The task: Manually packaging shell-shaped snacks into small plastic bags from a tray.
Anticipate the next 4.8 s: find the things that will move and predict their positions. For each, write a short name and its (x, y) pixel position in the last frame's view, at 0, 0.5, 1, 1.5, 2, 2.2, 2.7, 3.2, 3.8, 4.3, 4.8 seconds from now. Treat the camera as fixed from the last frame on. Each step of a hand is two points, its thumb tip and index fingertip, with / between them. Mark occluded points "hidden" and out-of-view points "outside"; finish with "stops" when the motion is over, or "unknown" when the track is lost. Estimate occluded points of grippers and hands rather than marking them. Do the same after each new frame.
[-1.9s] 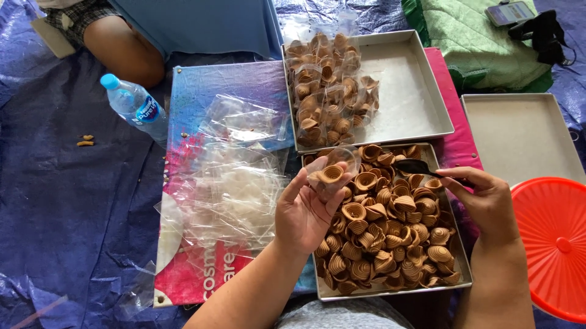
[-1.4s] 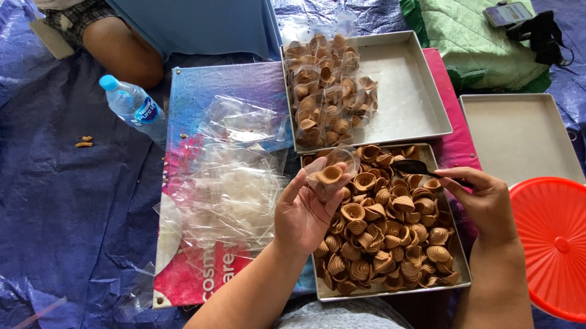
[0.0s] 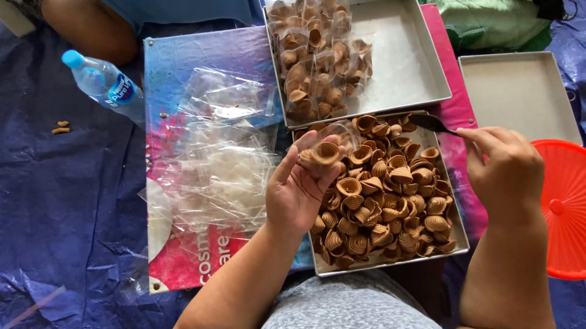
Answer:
black plastic spoon: (445, 129) (422, 142) (442, 146) (439, 144) (385, 151) (389, 143) (386, 144) (390, 146) (403, 143) (434, 134) (377, 152)
small clear plastic snack bag: (329, 149) (332, 149) (338, 149) (344, 152) (346, 160) (348, 155) (344, 153) (346, 152) (339, 152) (342, 147) (345, 151)
first spoonful of shell snacks: (325, 153) (327, 154) (332, 155) (337, 156) hidden hidden hidden hidden hidden hidden hidden
second spoonful of shell snacks: hidden hidden (413, 137) (405, 136) (348, 159) (352, 148) (341, 151) (350, 149) (336, 151) (335, 150) (332, 148)
left hand: (293, 150)/(314, 133) (301, 151)/(316, 146) (302, 151)/(320, 142) (312, 153)/(328, 142) (322, 156)/(340, 143) (318, 154)/(340, 141) (315, 152)/(337, 138) (329, 159)/(340, 142) (326, 159)/(335, 141) (322, 159)/(333, 137) (324, 163)/(334, 143)
right hand: (468, 140)/(462, 131) (434, 150)/(429, 141) (459, 157)/(455, 145) (463, 155)/(457, 141) (415, 155)/(401, 146) (417, 145)/(405, 135) (412, 148)/(399, 141) (418, 152)/(404, 141) (428, 151)/(417, 138) (473, 138)/(463, 133) (413, 159)/(398, 152)

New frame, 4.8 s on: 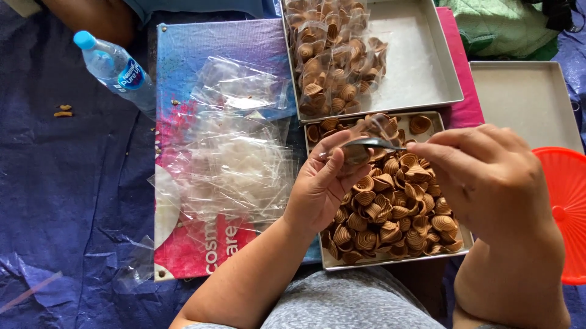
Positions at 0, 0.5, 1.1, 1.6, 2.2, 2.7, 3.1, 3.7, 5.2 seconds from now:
black plastic spoon: (392, 146) (421, 130) (477, 98) (419, 123) (440, 112) (441, 155) (381, 147) (360, 153) (388, 80)
small clear plastic snack bag: (359, 144) (346, 147) (351, 142) (352, 142) (355, 141) (366, 150) (358, 165) (362, 167) (375, 64)
second spoonful of shell snacks: (345, 141) (342, 140) (349, 148) (347, 149) (349, 149) (359, 154) hidden hidden hidden
single brown shell snack: (420, 124) (420, 124) (420, 124) (420, 129) (431, 121) (392, 151) hidden hidden hidden
left hand: (338, 155)/(347, 137) (327, 147)/(351, 137) (334, 153)/(345, 134) (332, 153)/(347, 136) (332, 154)/(349, 138) (344, 160)/(356, 141) (354, 167)/(358, 147) (347, 170)/(354, 138) (323, 158)/(328, 118)
right hand: (428, 154)/(414, 148) (443, 147)/(445, 134) (466, 119)/(488, 103) (433, 137)/(424, 123) (445, 127)/(440, 115) (424, 165)/(417, 140) (383, 161)/(378, 157) (364, 161)/(356, 140) (397, 96)/(390, 70)

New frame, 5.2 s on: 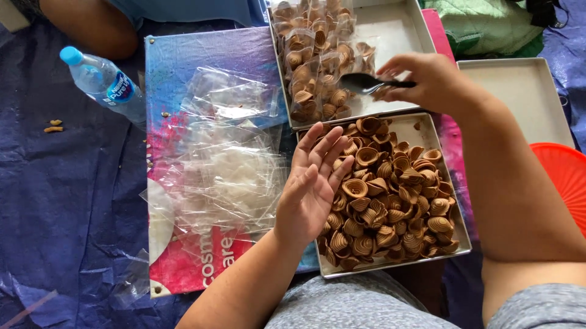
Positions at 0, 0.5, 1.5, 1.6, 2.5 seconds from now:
black plastic spoon: (378, 84) (359, 80) (377, 13) outside hidden
small clear plastic snack bag: (363, 71) (359, 92) stops
clear bag of shell snacks: (364, 52) (364, 52) (362, 57) (367, 48) outside
right hand: (388, 100)/(380, 74) (365, 102)/(361, 86) (372, 48)/(376, 48) (382, 37)/(383, 37) outside

